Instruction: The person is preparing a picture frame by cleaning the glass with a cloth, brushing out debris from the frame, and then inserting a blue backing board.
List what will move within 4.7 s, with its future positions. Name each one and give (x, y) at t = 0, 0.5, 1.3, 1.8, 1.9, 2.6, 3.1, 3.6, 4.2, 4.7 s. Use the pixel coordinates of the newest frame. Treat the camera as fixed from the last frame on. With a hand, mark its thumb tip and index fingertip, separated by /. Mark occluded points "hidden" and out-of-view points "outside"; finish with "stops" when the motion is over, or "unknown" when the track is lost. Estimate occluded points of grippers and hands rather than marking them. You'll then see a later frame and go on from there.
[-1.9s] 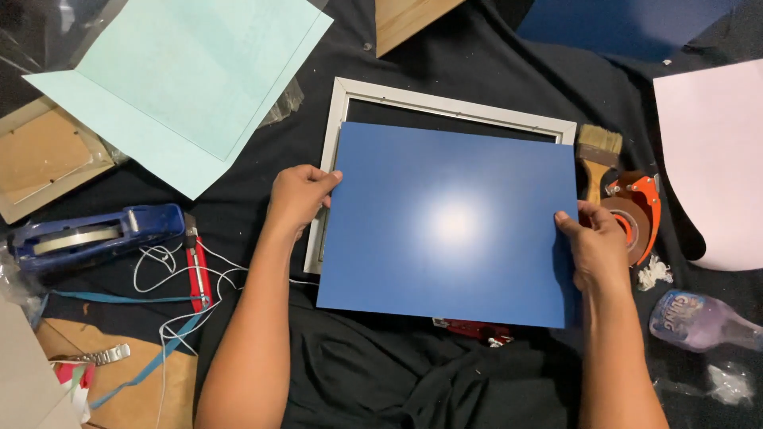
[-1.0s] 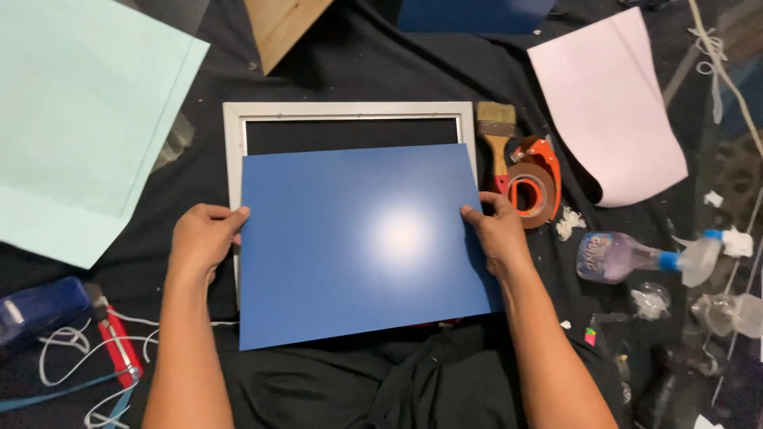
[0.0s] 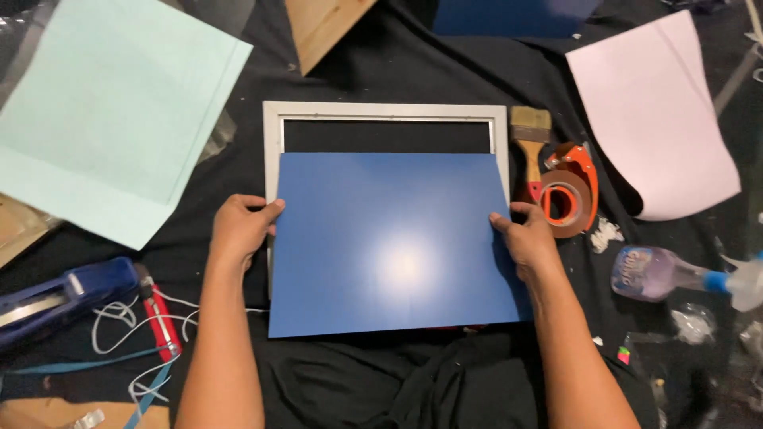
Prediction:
blue backing board: (396, 240) (396, 240) (401, 170) (391, 183) (389, 183) (397, 190) (393, 183) (393, 187) (423, 201) (432, 199)
left hand: (279, 205)/(263, 207) (277, 206)/(263, 209) (274, 181)/(271, 178) (279, 178)/(275, 179) (279, 178)/(274, 179) (280, 188)/(274, 187) (277, 189)/(274, 189) (277, 193)/(271, 188) (300, 201)/(297, 199) (318, 208)/(312, 188)
right hand: (489, 215)/(515, 208) (489, 214)/(512, 208) (524, 175)/(531, 165) (501, 177)/(508, 178) (499, 178)/(507, 179) (501, 183)/(510, 180) (495, 185)/(496, 177) (492, 189)/(495, 179) (524, 186)/(542, 165) (530, 186)/(544, 166)

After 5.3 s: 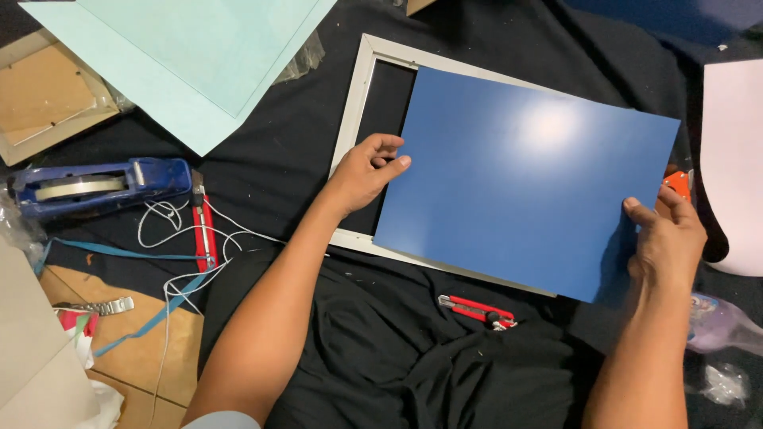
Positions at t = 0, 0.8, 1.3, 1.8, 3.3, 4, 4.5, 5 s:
blue backing board: (522, 182) (478, 182) (483, 170) (484, 166) outside outside outside outside
left hand: (406, 164)/(400, 146) (383, 142)/(374, 132) (385, 137)/(376, 126) (383, 133)/(373, 125) (407, 109)/(416, 97) (404, 101)/(412, 89) (406, 102)/(410, 91) (405, 107)/(399, 94)
right hand: (633, 209)/(655, 190) (583, 198)/(613, 183) (579, 202)/(612, 179) (578, 197)/(608, 174) unknown

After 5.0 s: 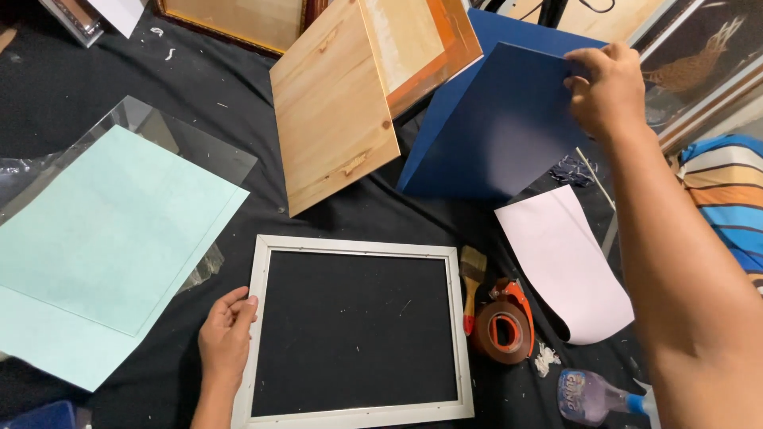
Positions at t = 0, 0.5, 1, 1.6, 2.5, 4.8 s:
blue backing board: (507, 125) (490, 105) (478, 111) stops
white picture frame: (355, 331) (353, 320) (334, 321) (367, 308) outside hidden
left hand: (252, 303)/(247, 293) (261, 316)/(240, 309) (253, 300)/(245, 304) (252, 307)/(252, 316) outside (162, 404)/(145, 387)
right hand: (576, 81)/(575, 56) (545, 75)/(555, 15) (529, 121)/(552, 72) (469, 350)/(476, 336) (355, 400)/(409, 348) outside/(367, 382)

